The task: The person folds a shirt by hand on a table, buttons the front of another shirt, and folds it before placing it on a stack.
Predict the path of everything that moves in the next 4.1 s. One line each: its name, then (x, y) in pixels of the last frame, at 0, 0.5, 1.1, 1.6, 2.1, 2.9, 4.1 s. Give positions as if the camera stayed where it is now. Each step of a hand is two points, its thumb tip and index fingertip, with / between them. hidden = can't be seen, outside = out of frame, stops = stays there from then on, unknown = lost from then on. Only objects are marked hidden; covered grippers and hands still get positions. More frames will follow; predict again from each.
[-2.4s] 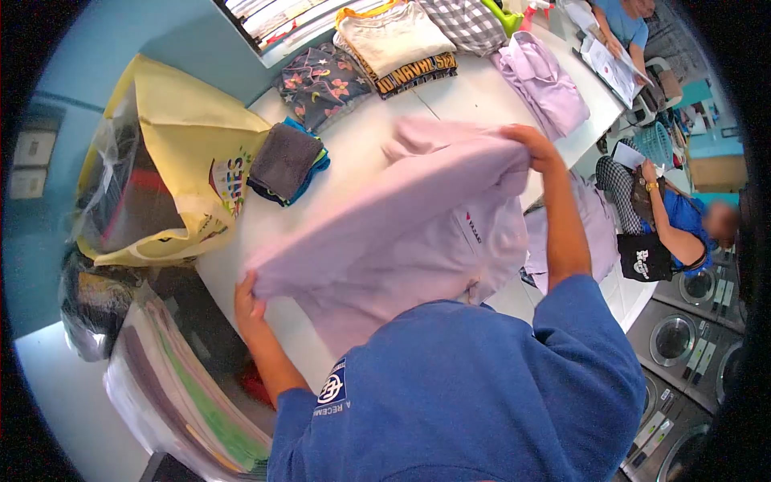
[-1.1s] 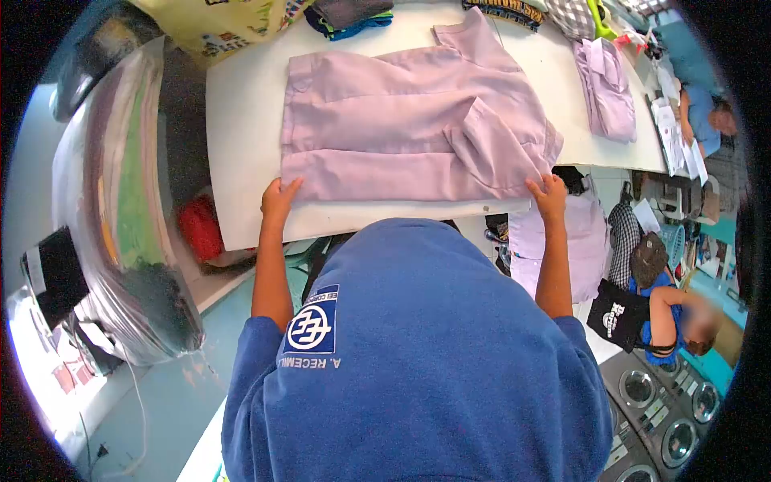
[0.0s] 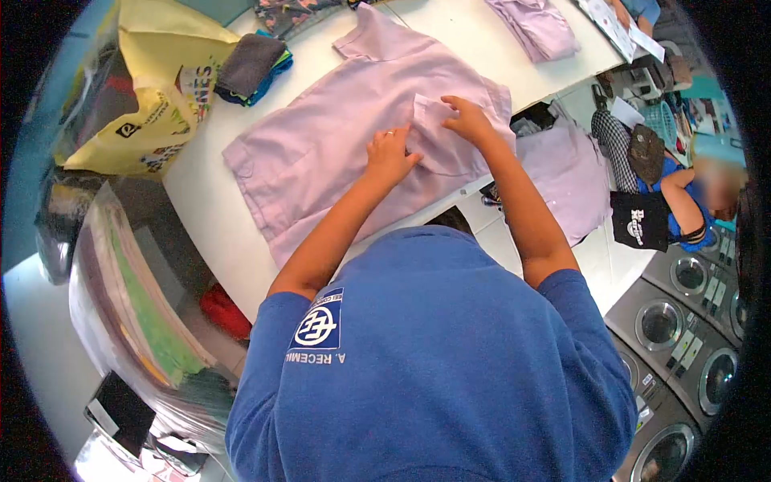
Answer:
lilac collared shirt: (367, 139) (378, 131) (387, 124) (378, 133) (379, 131) (389, 128) (355, 149)
left hand: (415, 152)/(410, 132) (400, 134)/(388, 113) (418, 166)/(427, 143) (385, 201)/(381, 178) (420, 168)/(421, 140) (385, 160)/(389, 151) (277, 251)/(271, 253)
right hand: (445, 123)/(444, 98) (456, 91)/(454, 91) (488, 120)/(457, 134) (474, 143)/(468, 142) (468, 143)/(460, 137) (492, 130)/(491, 120) (487, 121)/(492, 119)

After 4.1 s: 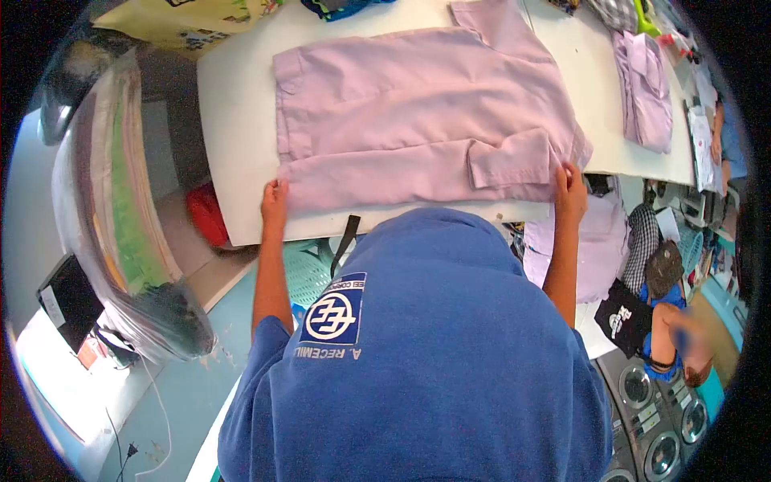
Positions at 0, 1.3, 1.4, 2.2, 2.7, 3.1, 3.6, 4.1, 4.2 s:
lilac collared shirt: (422, 120) (430, 102) (440, 105) (450, 151) (452, 146) (474, 150) (458, 146) (459, 138) (469, 143)
left hand: (289, 182)/(282, 181) (272, 71)/(267, 63) (258, 92)/(256, 85) (282, 204)/(284, 192) (500, 147)/(492, 139) (404, 136)/(400, 123) (293, 135)/(283, 123) (457, 100)/(468, 85) (528, 101)/(545, 94)
right hand: (561, 168)/(565, 167) (542, 37)/(544, 36) (565, 61)/(565, 58) (553, 190)/(559, 174) (559, 163)/(563, 162) (593, 158)/(596, 154) (573, 119)/(573, 112) (574, 157)/(573, 159) (570, 164)/(569, 166)

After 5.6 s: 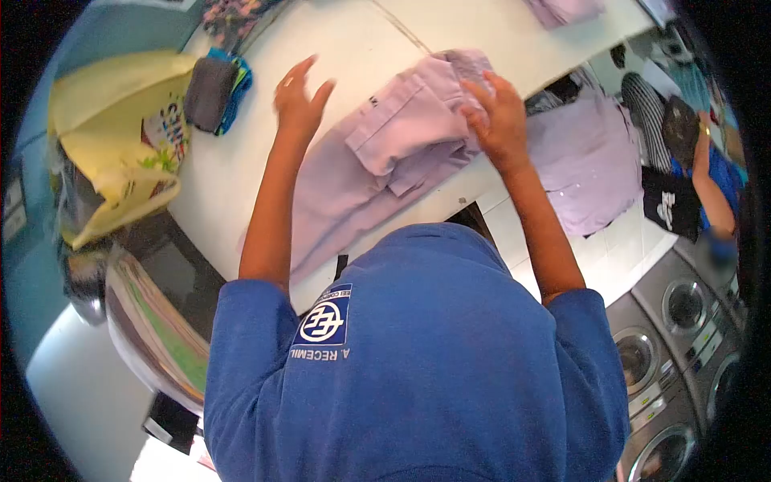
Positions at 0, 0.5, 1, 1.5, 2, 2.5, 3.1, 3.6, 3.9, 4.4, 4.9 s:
lilac collared shirt: (373, 163) (349, 185) (339, 184) (402, 136) (407, 140) (410, 135) (350, 139) (352, 148) (363, 139) stops
left hand: (330, 83)/(314, 59) (280, 257)/(263, 268) (246, 278)/(247, 262) (467, 161)/(443, 115) (314, 189)/(314, 182) (358, 147)/(352, 136) (374, 229)/(388, 214) (330, 143)/(314, 129) (328, 64)/(307, 66) (302, 90)/(312, 96) (301, 86)/(317, 91)
right hand: (463, 109)/(468, 81) (383, 178)/(364, 152) (326, 197)/(312, 172) (508, 91)/(477, 96) (476, 111)/(471, 89) (470, 125)/(466, 133) (435, 87)/(431, 83) (391, 58)/(411, 49) (378, 57)/(401, 49) (409, 64)/(409, 74) (419, 67)/(412, 68)

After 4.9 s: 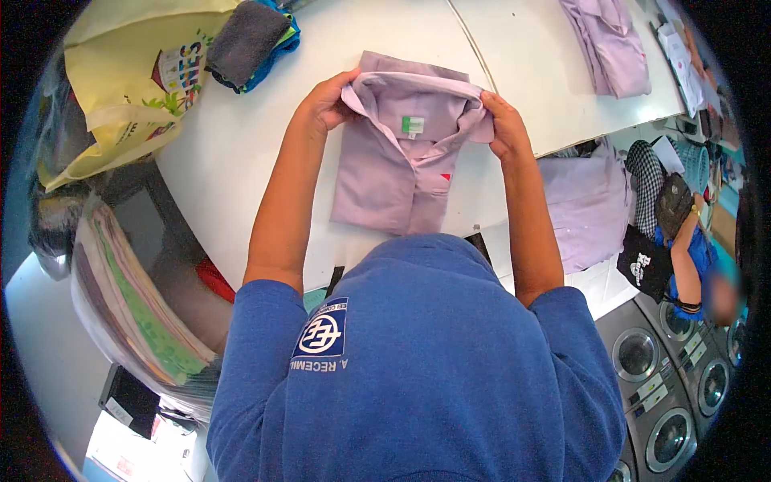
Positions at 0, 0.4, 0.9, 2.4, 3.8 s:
left hand: (358, 68)/(370, 79) (352, 83)/(356, 83) (376, 90)/(383, 83) (389, 62)/(389, 58) (378, 165)/(353, 142)
right hand: (483, 94)/(474, 91) (479, 100)/(477, 99) (471, 97)/(481, 94) (473, 107)/(477, 98) (477, 172)/(484, 162)

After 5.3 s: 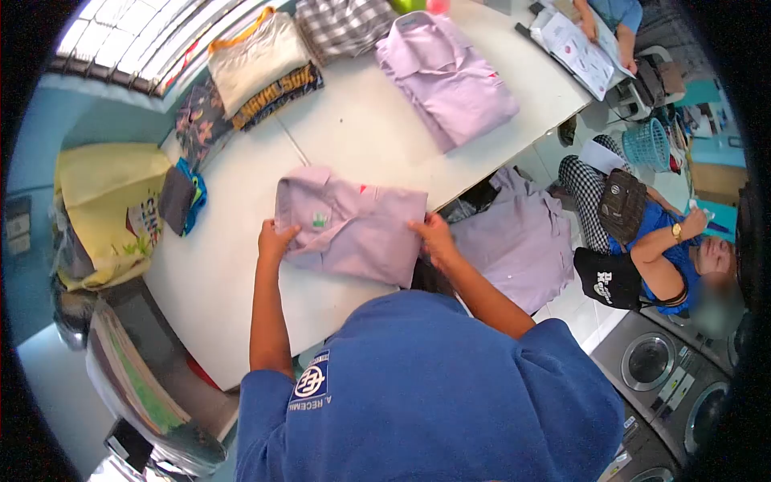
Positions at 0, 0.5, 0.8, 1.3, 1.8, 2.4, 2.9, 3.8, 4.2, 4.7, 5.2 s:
lilac collared shirt: (353, 227) (357, 228) (365, 188) (361, 183) (361, 183) (361, 183) (361, 183) hidden hidden hidden hidden
stack of folded lilac shirts: (446, 80) (446, 80) (446, 80) (445, 83) (446, 88) (446, 77) (467, 105) (370, 169) (370, 171) (446, 100) (457, 86)
left hand: (299, 227)/(278, 221) (315, 227)/(305, 211) (318, 177)/(303, 159) (385, 131)/(377, 117) (417, 139)/(410, 128) (447, 134)/(457, 135) (418, 81)/(436, 73) (298, 147)/(306, 133) (309, 182)/(291, 174) (394, 75)/(381, 51) (427, 221)/(438, 202)
right hand: (412, 222)/(419, 212) (413, 225)/(413, 212) (450, 178)/(458, 162) (489, 110)/(484, 112) (484, 126)/(490, 128) (485, 96)/(482, 95) (515, 160)/(513, 147) (426, 177)/(434, 164) (426, 178)/(444, 173) (483, 132)/(495, 129) (518, 249)/(524, 255)

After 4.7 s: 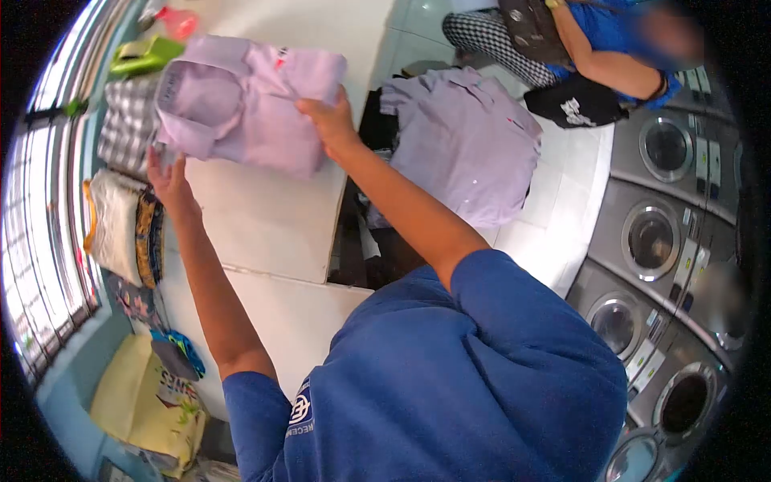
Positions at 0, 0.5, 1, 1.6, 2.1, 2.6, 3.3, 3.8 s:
stack of folded lilac shirts: (251, 106) (246, 84) stops
lilac collared shirt: (460, 145) (460, 145) (455, 146) (485, 309) (241, 471) (248, 389) (277, 343) (268, 372)
left hand: (180, 153)/(156, 144) (336, 225)/(328, 203) (368, 237)/(372, 220) (442, 267)/(420, 212) (252, 442)/(234, 426) (299, 414)/(283, 422) (304, 422)/(299, 420) (268, 378)/(271, 373)
right hand: (299, 104)/(317, 82) (461, 151)/(473, 150) (412, 150)/(413, 151) (599, 279)/(561, 288) outside (302, 335)/(296, 312) (363, 291)/(362, 271) (276, 300)/(266, 278)

